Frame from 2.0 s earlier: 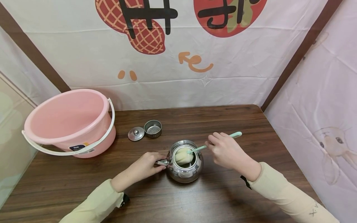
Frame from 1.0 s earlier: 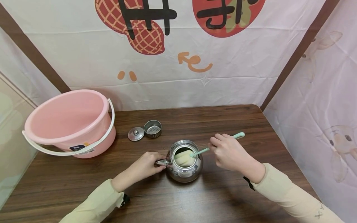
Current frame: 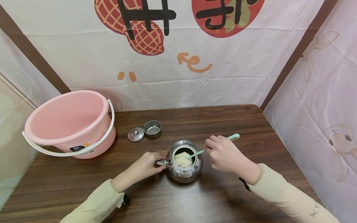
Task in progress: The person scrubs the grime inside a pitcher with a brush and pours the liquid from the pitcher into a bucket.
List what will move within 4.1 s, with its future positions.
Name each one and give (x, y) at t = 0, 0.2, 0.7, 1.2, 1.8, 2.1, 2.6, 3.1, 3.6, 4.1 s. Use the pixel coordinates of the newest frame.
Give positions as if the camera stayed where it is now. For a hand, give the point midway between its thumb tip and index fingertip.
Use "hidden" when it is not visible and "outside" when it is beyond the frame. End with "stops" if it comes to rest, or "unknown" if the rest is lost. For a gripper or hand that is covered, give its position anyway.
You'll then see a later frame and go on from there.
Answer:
sponge brush with mint-green handle: (202, 151) (202, 151) (199, 149) (201, 148) (203, 148) (204, 148) (205, 149) (202, 151) (199, 147) (199, 144)
right hand: (204, 150) (203, 150) (202, 147) (203, 146) (205, 146) (206, 147) (207, 148) (205, 151) (200, 146) (199, 141)

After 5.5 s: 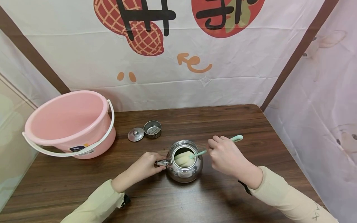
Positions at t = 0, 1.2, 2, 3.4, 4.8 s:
sponge brush with mint-green handle: (204, 152) (197, 150) (200, 149) (202, 154) (198, 148)
right hand: (207, 151) (197, 148) (202, 147) (204, 153) (199, 147)

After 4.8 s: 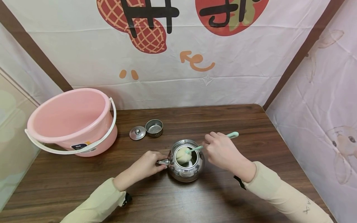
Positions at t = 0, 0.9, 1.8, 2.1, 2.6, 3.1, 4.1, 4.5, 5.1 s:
sponge brush with mint-green handle: (201, 147) (206, 149) (207, 153) (204, 153) (201, 151) (200, 147) (205, 148) (207, 149) (206, 151)
right hand: (201, 146) (208, 148) (209, 152) (206, 153) (202, 150) (200, 146) (206, 147) (207, 148) (207, 150)

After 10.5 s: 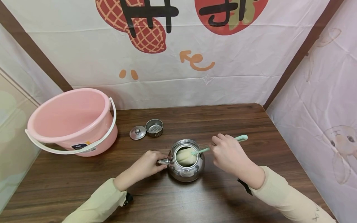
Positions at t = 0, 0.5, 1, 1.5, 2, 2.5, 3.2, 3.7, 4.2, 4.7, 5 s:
sponge brush with mint-green handle: (207, 149) (207, 152) (205, 153) (201, 152) (201, 149) (205, 148) (209, 150) (210, 147) (214, 148) (221, 142) (226, 137)
right hand: (208, 149) (209, 152) (207, 155) (201, 151) (202, 147) (206, 148) (210, 149) (213, 147) (217, 147) (223, 142) (228, 138)

